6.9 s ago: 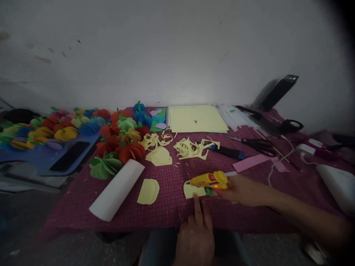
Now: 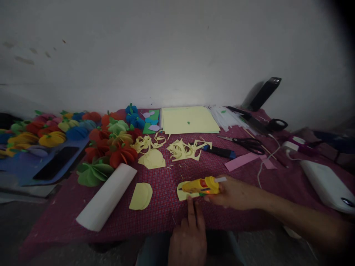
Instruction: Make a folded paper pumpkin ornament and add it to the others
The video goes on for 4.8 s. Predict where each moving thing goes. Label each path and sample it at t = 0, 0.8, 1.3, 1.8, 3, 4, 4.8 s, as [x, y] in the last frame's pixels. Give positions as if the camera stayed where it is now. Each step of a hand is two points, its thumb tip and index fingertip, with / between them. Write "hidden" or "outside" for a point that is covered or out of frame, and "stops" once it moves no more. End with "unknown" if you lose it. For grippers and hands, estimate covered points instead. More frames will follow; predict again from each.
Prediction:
yellow hot glue gun: [202, 185] [205, 193] [235, 188] [235, 182] [231, 182] [232, 177] [232, 177]
folded yellow paper cutout: [140, 196] [140, 196] [140, 196] [140, 196] [143, 197] [187, 188] [188, 189]
left hand: [191, 223]/[196, 204] [190, 224]/[197, 204] [191, 224]/[196, 204] [177, 214]/[179, 201] [134, 197]/[138, 189] [177, 187]/[171, 177] [177, 191]/[169, 173]
right hand: [206, 199]/[203, 198] [210, 206]/[207, 205] [238, 211]/[226, 203] [251, 191]/[238, 175] [243, 200]/[227, 182] [191, 185]/[192, 187] [192, 186]/[193, 188]

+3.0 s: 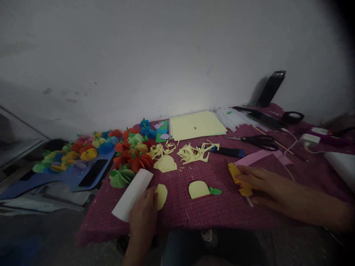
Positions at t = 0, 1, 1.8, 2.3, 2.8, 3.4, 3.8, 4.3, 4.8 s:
folded yellow paper cutout: [160, 197] [196, 186] [198, 188] stops
left hand: [153, 195]/[155, 190] [187, 185]/[181, 177] [189, 190]/[180, 174] [189, 190]/[181, 174] [189, 191]/[181, 174] [189, 192]/[184, 175] [195, 193]/[197, 181] [212, 223]/[204, 190] [208, 229]/[202, 189]
right hand: [252, 195]/[235, 179] [199, 182]/[201, 185] [201, 184]/[203, 187] [202, 184]/[203, 186] [204, 185]/[204, 186] [205, 185]/[205, 184] [205, 185]/[205, 182] [213, 199]/[204, 198] [212, 198]/[203, 192]

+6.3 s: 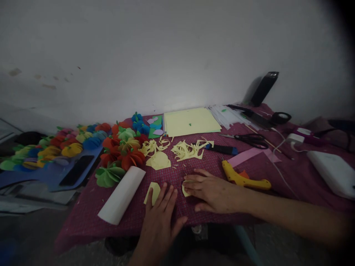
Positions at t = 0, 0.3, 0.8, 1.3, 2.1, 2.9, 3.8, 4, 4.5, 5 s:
left hand: [182, 216]/[180, 191] [199, 227]/[193, 189] [201, 226]/[196, 189] [204, 228]/[198, 187] [201, 224]/[196, 186] [207, 236]/[201, 191] [204, 228]/[196, 188] [207, 224]/[199, 185] [214, 219]/[201, 180] [219, 226]/[204, 182]
right hand: [196, 211]/[184, 194] [212, 204]/[197, 186] [213, 211]/[197, 192] [210, 208]/[195, 187] [204, 202]/[190, 189] [215, 215]/[198, 192] [212, 212]/[197, 190] [209, 208]/[193, 188] [218, 195]/[205, 179] [259, 194]/[241, 183]

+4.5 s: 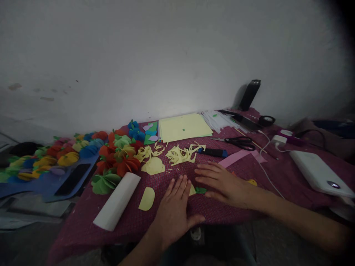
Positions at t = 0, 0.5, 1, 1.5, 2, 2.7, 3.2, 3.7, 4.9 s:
yellow hot glue gun: [250, 182] [224, 180] [223, 179] [225, 180] [238, 184] [201, 188] [202, 190] [200, 191] [198, 190]
left hand: [204, 220]/[192, 183] [209, 227]/[195, 185] unknown
right hand: [206, 196]/[195, 182] [246, 194]/[229, 184] [241, 188]/[225, 173] [242, 189]/[226, 176] [241, 193]/[231, 177] [204, 200]/[207, 203] [206, 201]/[210, 205] [204, 200]/[210, 206] [202, 199]/[208, 207]

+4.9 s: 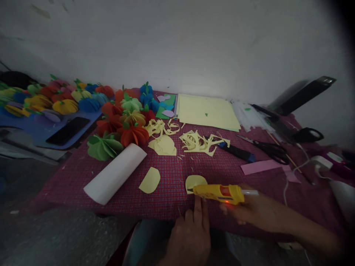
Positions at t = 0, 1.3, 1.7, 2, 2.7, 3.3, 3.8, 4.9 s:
yellow hot glue gun: [220, 193] [220, 182] [222, 182] [225, 182] [233, 187] [240, 191] [242, 197] [241, 197]
left hand: [200, 221]/[203, 200] [197, 220]/[203, 200] [195, 220]/[203, 201] [195, 219]/[203, 200] [193, 219]/[202, 201] stops
right hand: [221, 205]/[225, 214] [219, 194]/[223, 202] [222, 196]/[228, 203] [225, 196]/[229, 201] unknown

